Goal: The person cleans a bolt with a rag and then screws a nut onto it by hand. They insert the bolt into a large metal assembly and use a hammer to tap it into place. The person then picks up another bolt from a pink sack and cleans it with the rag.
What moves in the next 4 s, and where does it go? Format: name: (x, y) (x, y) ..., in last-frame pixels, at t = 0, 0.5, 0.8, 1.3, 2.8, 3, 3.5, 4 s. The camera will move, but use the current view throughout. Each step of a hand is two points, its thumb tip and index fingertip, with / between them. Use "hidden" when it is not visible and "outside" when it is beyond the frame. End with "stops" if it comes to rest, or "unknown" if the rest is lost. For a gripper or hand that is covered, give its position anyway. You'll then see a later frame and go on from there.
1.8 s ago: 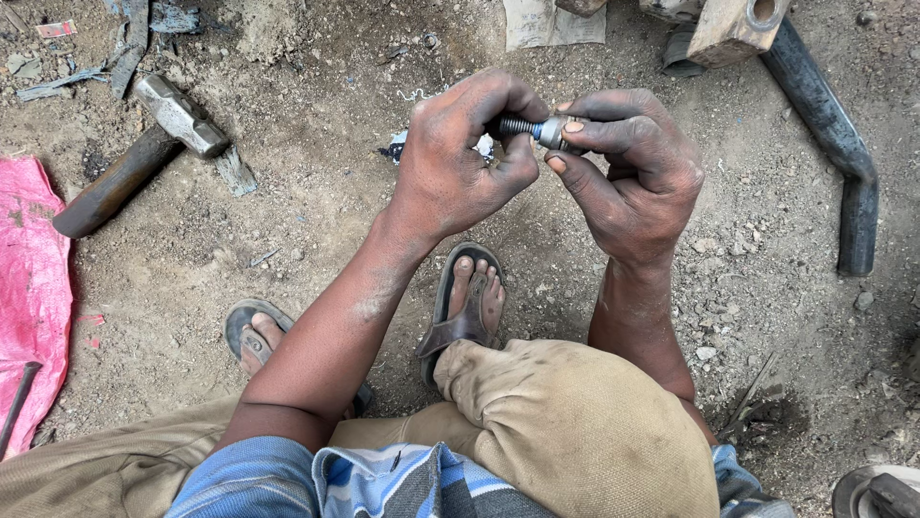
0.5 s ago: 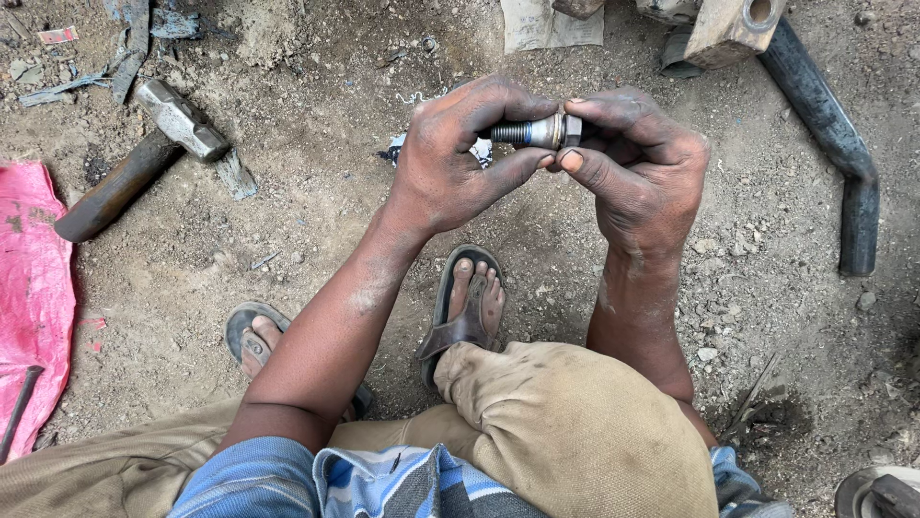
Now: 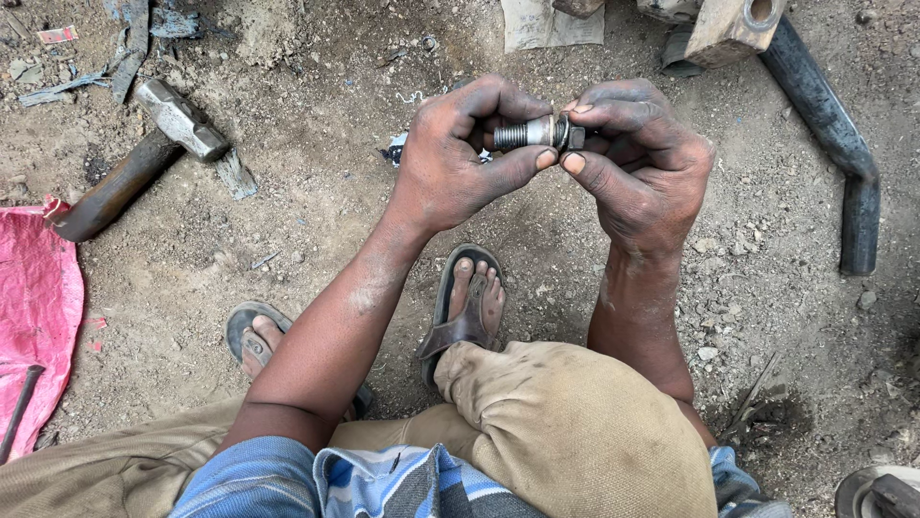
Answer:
left hand: (551, 157)/(540, 119) (548, 162)/(544, 113) (537, 157)/(536, 117) (523, 150)/(532, 126) (542, 152)/(538, 121) (552, 156)/(537, 123) (542, 176)/(550, 123) (558, 147)/(548, 98)
right hand: (564, 164)/(586, 115) (582, 145)/(588, 108) (560, 153)/(573, 106) (532, 157)/(544, 122) (564, 150)/(581, 111) (584, 133)/(572, 112) (574, 117)/(542, 140) (589, 123)/(550, 136)

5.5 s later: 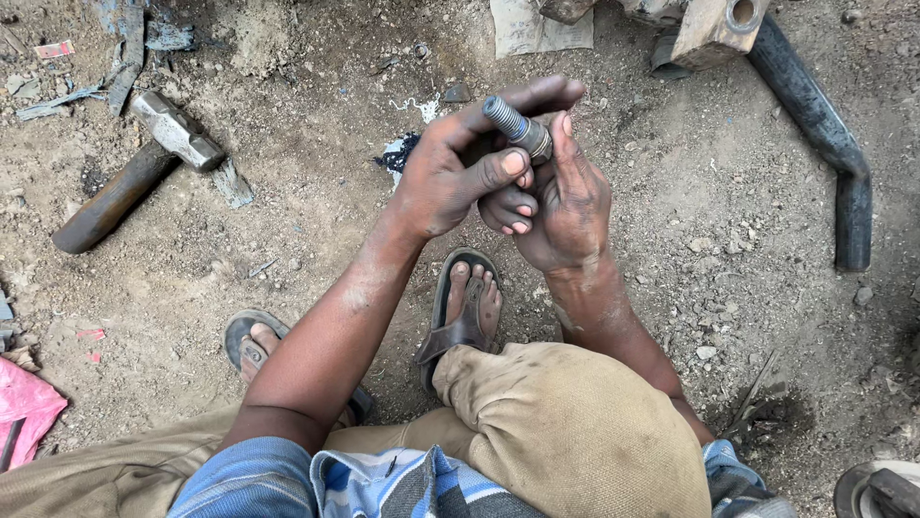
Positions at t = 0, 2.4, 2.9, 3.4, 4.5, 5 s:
left hand: (515, 152)/(544, 88) outside outside outside outside outside

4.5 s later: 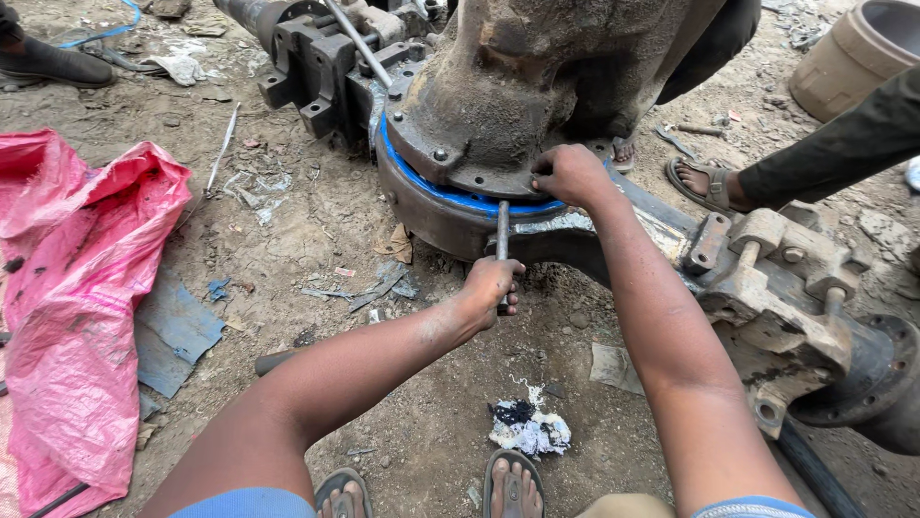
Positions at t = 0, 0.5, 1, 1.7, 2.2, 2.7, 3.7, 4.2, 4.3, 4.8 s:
steel socket wrench rod: (503, 255) (493, 251) (483, 249) (332, 313) (58, 402) (57, 490) stops
left hand: (520, 268)/(515, 269) (509, 266)/(502, 266) (499, 283)/(494, 287) (335, 365)/(328, 358) (124, 422)/(121, 429) (133, 396)/(83, 422) (271, 260)/(245, 253) (263, 231)/(259, 236) (247, 232)/(244, 239) (240, 238)/(237, 245)

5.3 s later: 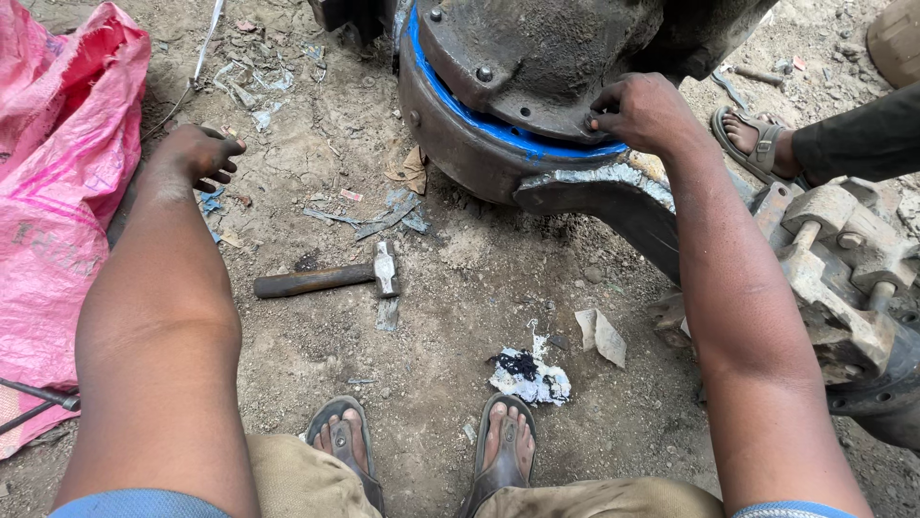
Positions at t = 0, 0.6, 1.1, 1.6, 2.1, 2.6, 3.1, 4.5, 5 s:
short sledgehammer with wooden handle: (335, 278) (335, 278) (335, 278) (335, 278) (335, 278) (335, 278) (347, 277) (639, 294) (781, 394)
left hand: (243, 147)/(237, 156) (253, 148)/(244, 163) (254, 149)/(245, 162) (255, 150)/(247, 160) (257, 149)/(248, 162) (250, 151)/(244, 160) (340, 289)/(336, 277) (426, 242)/(416, 228) unknown
right hand: (592, 126)/(598, 109) (591, 132)/(598, 113) (590, 131)/(602, 114) (590, 129)/(601, 111) (589, 129)/(603, 113) (583, 126)/(597, 111) (578, 121)/(602, 118) (599, 341)/(619, 310) (697, 424)/(724, 407)

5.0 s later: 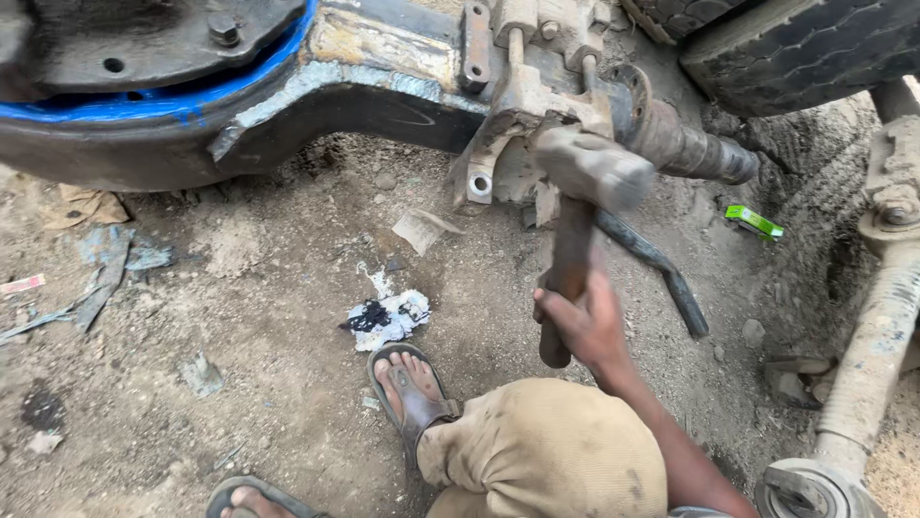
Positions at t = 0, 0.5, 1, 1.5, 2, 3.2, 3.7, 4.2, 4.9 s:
short sledgehammer with wooden handle: (575, 230) (529, 223) (462, 214) (317, 160) (504, 270) (505, 270) (505, 260) (528, 240) (387, 244)
right hand: (539, 293)/(549, 262) (530, 266)/(530, 241) (475, 262)/(466, 220) (360, 264)/(338, 154) (374, 255)/(403, 220) (394, 244)/(436, 222) (386, 241)/(429, 213) (393, 223)/(431, 195) (383, 265)/(383, 240)

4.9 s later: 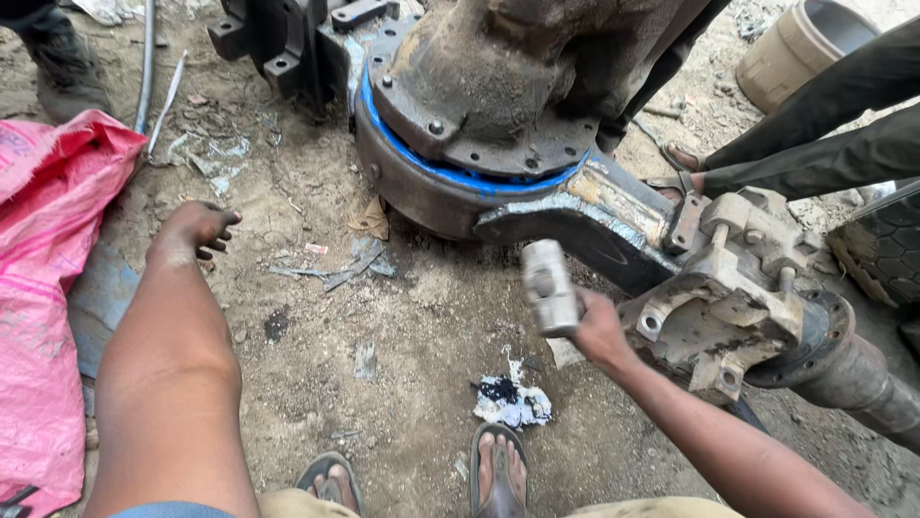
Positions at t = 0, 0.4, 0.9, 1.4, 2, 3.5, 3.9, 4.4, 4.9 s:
short sledgehammer with wooden handle: (563, 299) (539, 361) (533, 380) (527, 373) stops
right hand: (545, 318)/(553, 302) (555, 371)/(553, 357) (558, 397)/(555, 379) stops

